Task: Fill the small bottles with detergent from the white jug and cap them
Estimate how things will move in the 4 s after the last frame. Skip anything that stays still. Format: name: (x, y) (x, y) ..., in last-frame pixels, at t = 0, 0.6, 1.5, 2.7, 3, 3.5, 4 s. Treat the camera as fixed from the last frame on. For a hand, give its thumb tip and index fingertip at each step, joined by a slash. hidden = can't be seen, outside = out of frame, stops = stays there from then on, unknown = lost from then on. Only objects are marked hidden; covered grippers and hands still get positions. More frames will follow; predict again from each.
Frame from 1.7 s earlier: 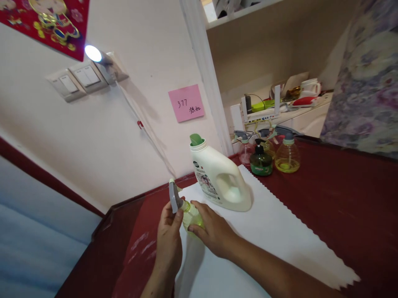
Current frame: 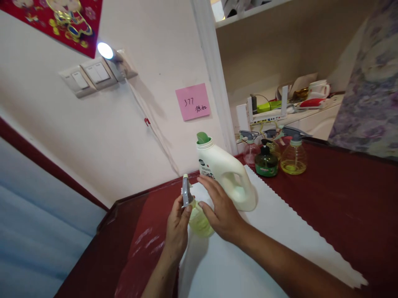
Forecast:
left hand: (189, 203)/(189, 194) (189, 204)/(189, 196) (191, 203)/(192, 196) (192, 203)/(193, 197) (195, 201)/(190, 195) (195, 202)/(189, 195) (191, 203)/(195, 200)
right hand: (202, 202)/(194, 180) (185, 195)/(184, 194) stops

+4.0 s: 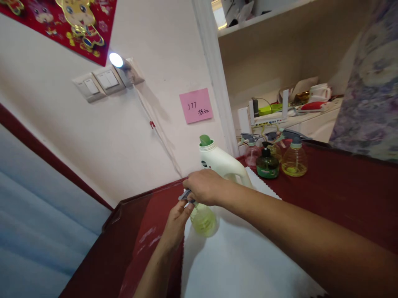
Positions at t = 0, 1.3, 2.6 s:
left hand: (194, 202)/(198, 199) (195, 204)/(197, 203) (192, 218)/(187, 204)
right hand: (189, 197)/(190, 194) (189, 198)/(190, 196) (186, 217)/(182, 199)

